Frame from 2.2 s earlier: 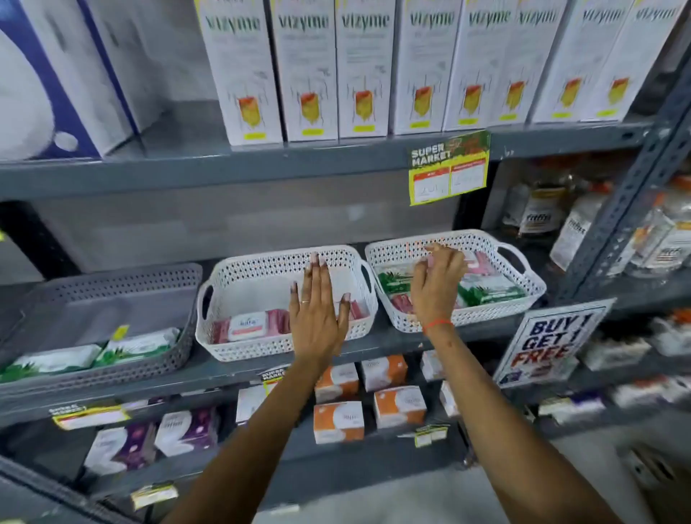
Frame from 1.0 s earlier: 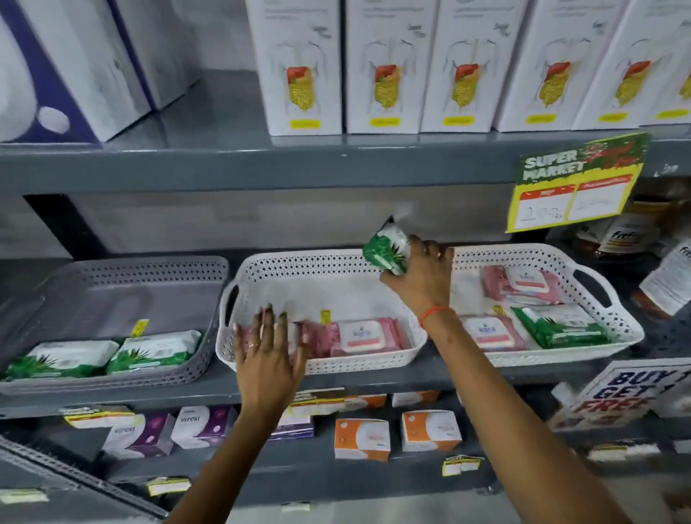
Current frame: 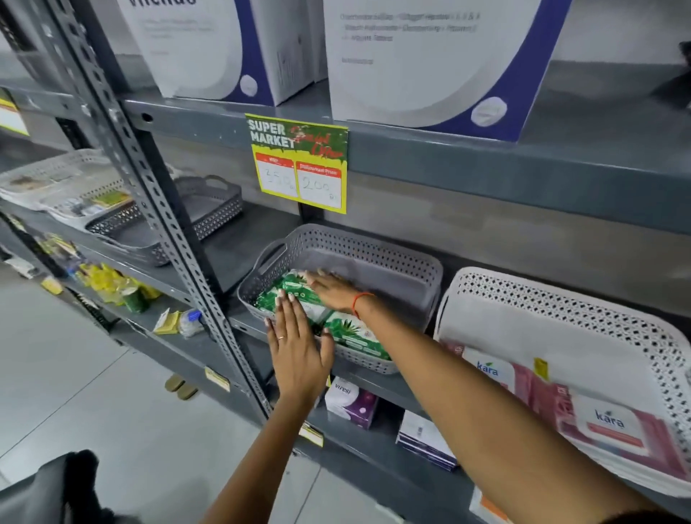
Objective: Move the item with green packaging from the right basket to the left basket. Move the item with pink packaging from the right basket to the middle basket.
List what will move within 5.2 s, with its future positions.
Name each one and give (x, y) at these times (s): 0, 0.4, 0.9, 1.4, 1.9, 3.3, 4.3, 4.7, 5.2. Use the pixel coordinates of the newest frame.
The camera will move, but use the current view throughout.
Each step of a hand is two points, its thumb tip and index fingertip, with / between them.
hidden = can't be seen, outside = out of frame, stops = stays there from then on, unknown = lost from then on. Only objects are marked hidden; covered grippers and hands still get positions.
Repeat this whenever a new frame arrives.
green wet wipes pack: outside outside outside outside (570, 304) (384, 307) stops
pink Kara wipes pack: outside outside outside outside outside outside (492, 346) (503, 342) (503, 342)
left hand: (322, 326)/(291, 296) (456, 352)/(437, 312) (596, 431)/(555, 403) (598, 429)/(557, 408) (408, 362)/(373, 322) (623, 466)/(573, 425) (506, 410)/(475, 362) (562, 432)/(526, 373) (654, 462)/(596, 419)
right hand: (313, 285)/(311, 274) (440, 293)/(429, 282) outside outside (532, 336)/(577, 264) outside (510, 370)/(494, 319) (623, 348)/(588, 336) outside

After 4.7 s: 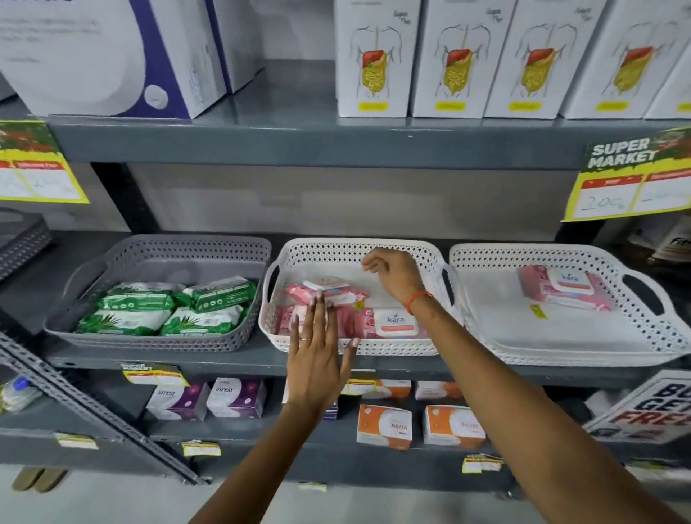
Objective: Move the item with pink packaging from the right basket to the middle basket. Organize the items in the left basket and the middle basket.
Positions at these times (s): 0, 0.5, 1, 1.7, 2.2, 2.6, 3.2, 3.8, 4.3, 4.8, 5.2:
pink Kara wipes pack: (326, 292) (326, 292) (326, 292) (326, 292) (326, 292) (326, 292) (326, 292) (321, 280) (319, 278) (332, 280) (332, 280)
pink Kara wipes pack: (565, 286) (567, 286) (553, 298) (387, 303) (387, 296) (391, 282) (400, 285) stops
left hand: (356, 337)/(331, 305) (408, 333)/(386, 322) (405, 336)/(387, 323) (363, 340)/(337, 313) (371, 329)/(350, 308) (370, 331)/(349, 311) (345, 336)/(330, 318) (299, 341)/(294, 330) (299, 340)/(294, 327) (241, 335)/(226, 312) (182, 328)/(173, 319)
right hand: (391, 267)/(370, 266) (533, 308)/(543, 270) (534, 322)/(542, 285) (401, 319)/(382, 287) (415, 310)/(379, 282) (405, 301)/(397, 266) (369, 293)/(349, 255) (329, 296)/(322, 263) (329, 299)/(323, 262) (249, 282)/(236, 261) (228, 303)/(218, 268)

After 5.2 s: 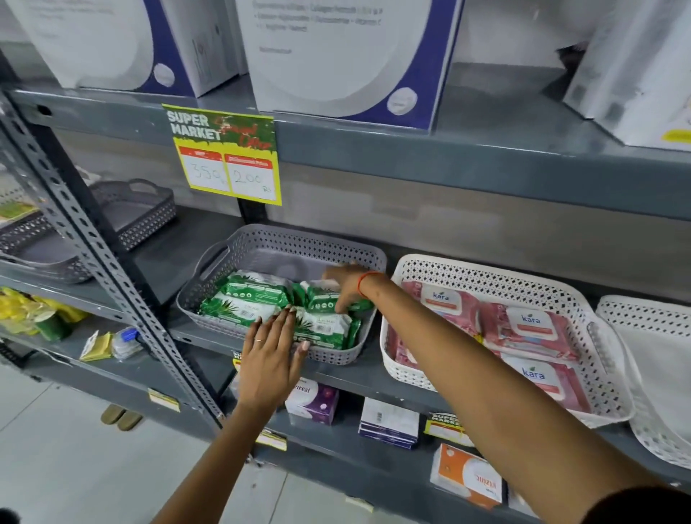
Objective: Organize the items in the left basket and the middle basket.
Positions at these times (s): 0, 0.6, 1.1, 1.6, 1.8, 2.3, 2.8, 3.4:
green wet wipes pack: (259, 287) (259, 287) (253, 275) (261, 269) (257, 268) (270, 273) stops
left hand: (304, 334)/(289, 320) (304, 332)/(291, 317) (250, 323)/(247, 312) (247, 322)/(245, 309) (248, 322)/(245, 314) (266, 321)/(254, 299) (431, 308)/(423, 270) (450, 311)/(440, 282)
right hand: (338, 311)/(329, 272) (339, 306)/(344, 270) (259, 289)/(264, 256) (263, 290)/(271, 249) (263, 284)/(276, 249) (388, 310)/(401, 282) (476, 325)/(505, 301) (483, 314)/(506, 293)

